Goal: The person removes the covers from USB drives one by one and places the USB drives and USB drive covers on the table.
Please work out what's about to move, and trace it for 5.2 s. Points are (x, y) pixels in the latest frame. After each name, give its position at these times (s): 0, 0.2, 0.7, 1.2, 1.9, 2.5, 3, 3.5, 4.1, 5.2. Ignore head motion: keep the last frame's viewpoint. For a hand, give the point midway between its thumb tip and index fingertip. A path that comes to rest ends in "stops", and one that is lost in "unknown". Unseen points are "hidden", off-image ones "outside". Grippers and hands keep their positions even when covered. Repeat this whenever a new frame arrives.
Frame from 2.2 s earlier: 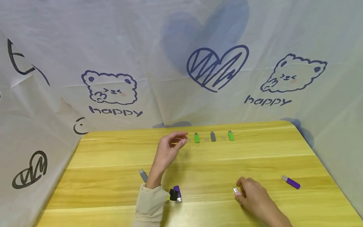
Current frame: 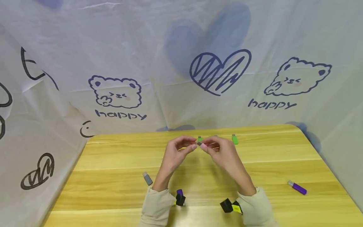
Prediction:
pink USB drive: (202, 146) (201, 145) (199, 146) (198, 147) (197, 147) (202, 145) (188, 139) (184, 140) stops
clear USB drive cover: (199, 143) (197, 142) (196, 143) (195, 143) (193, 143) (178, 140) (172, 139) (170, 139) (170, 139) (175, 143)
left hand: (194, 142) (193, 141) (193, 140) (192, 141) (187, 138) (177, 138) (171, 137) (169, 137) (169, 137) (174, 140)
right hand: (199, 143) (198, 143) (196, 144) (195, 144) (195, 145) (198, 143) (187, 136) (183, 137) (184, 137) (211, 142)

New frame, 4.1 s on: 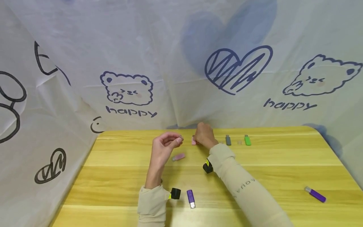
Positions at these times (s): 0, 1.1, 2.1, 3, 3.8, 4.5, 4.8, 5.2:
clear USB drive cover: (181, 139) (187, 143) stops
right hand: (194, 136) (224, 143) (273, 142) (265, 142) (247, 149) (287, 175) (297, 182) (302, 187)

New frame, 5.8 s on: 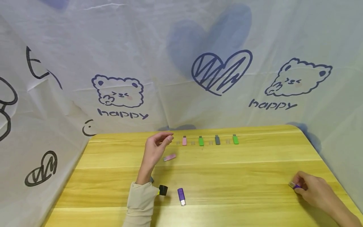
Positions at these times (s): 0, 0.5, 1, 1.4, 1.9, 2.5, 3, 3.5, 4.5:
purple USB drive: (297, 187) (276, 168) (240, 153) (214, 142) (201, 145) (193, 146) (192, 147) stops
clear USB drive cover: (292, 184) (272, 165) (236, 149) (212, 139) (199, 140) (189, 141) (188, 142) (187, 142) (175, 140)
left hand: (172, 135) (173, 135) (175, 136) (176, 136) (178, 137) (183, 140) (186, 140) (186, 140) (174, 137)
right hand: (286, 181) (267, 165) (233, 149) (211, 140) (198, 141) (191, 143) stops

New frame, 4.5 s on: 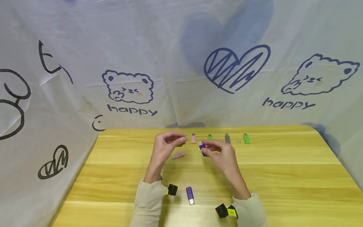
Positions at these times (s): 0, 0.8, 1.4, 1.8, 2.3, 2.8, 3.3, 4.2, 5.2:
purple USB drive: (203, 149) (196, 153) stops
clear USB drive cover: (185, 139) (181, 142) (182, 144) (184, 147) (189, 150) (189, 153) stops
left hand: (184, 136) (180, 139) (180, 142) (183, 145) (187, 148) (187, 150) (186, 145) (174, 135) (164, 132)
right hand: (200, 144) (194, 149) (193, 151) (197, 147) (215, 145) (222, 145) (220, 145) (204, 146) (174, 153)

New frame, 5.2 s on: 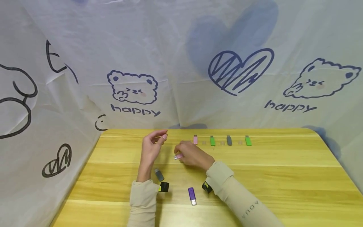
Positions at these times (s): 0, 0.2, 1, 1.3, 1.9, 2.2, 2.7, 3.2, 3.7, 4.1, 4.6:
pink USB drive: (180, 156) (178, 156) (177, 151) (184, 150) (201, 150) (207, 149) (209, 147) (206, 148) stops
clear USB drive cover: (176, 158) (175, 158) (174, 152) (181, 150) (198, 147) (205, 146) (206, 143) (203, 144) (202, 143) (201, 143) (198, 140)
left hand: (166, 133) (165, 132) (163, 132) (167, 133) (183, 135) (188, 137) (196, 141) (199, 141) (199, 141) (198, 140) (193, 136)
right hand: (176, 154) (176, 154) (175, 150) (179, 150) (196, 147) (202, 146) (206, 144) (204, 144) stops

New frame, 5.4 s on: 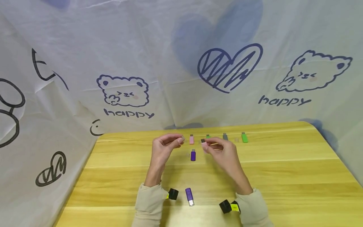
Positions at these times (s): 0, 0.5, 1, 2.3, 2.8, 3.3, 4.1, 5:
pink USB drive: (205, 144) (210, 149) (210, 155) stops
clear USB drive cover: (183, 139) (184, 139) (185, 143) (201, 152) (204, 155) stops
left hand: (181, 136) (181, 138) (183, 140) (199, 149) (202, 152) (200, 149) (182, 139) (174, 137)
right hand: (202, 142) (207, 144) (207, 150) (224, 147) (237, 145) (235, 146) (229, 144) (196, 169)

